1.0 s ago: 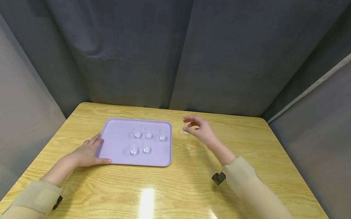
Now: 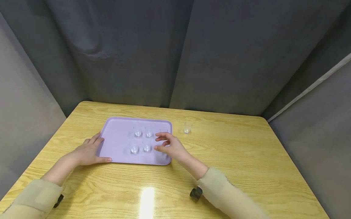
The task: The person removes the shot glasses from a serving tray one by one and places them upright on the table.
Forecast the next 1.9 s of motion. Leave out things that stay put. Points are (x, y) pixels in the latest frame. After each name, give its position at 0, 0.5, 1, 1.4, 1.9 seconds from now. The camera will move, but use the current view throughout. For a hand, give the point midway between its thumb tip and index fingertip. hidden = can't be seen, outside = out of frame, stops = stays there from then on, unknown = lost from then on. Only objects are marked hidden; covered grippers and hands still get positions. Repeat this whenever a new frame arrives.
clear shot glass: (147, 146) (147, 146) (147, 146) (149, 146) (156, 146)
right hand: (161, 141) (154, 144) (152, 145) (154, 146) (161, 146)

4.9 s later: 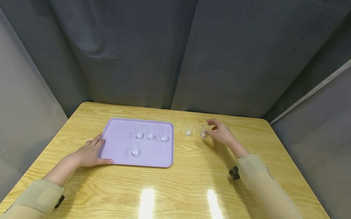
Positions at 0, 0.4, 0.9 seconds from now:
right hand: (210, 125) (210, 123) (202, 121)

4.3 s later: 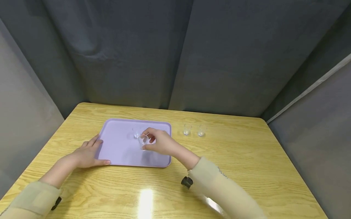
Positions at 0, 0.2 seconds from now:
clear shot glass: (144, 142) (150, 139)
right hand: (148, 142) (155, 139)

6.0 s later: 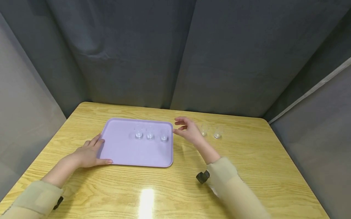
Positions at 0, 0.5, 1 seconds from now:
right hand: (179, 124) (171, 130) (168, 133)

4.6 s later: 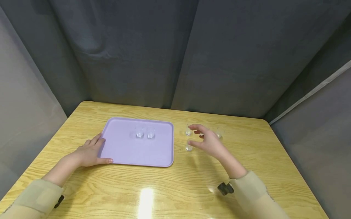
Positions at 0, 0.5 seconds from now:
right hand: (193, 134) (179, 128)

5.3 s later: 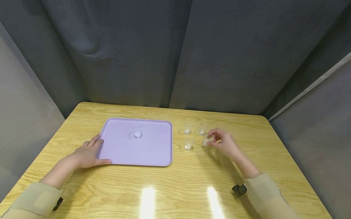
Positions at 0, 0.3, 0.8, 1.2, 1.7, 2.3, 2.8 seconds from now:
right hand: (212, 138) (210, 140) (209, 141) (210, 140) (214, 138) (208, 129) (192, 122)

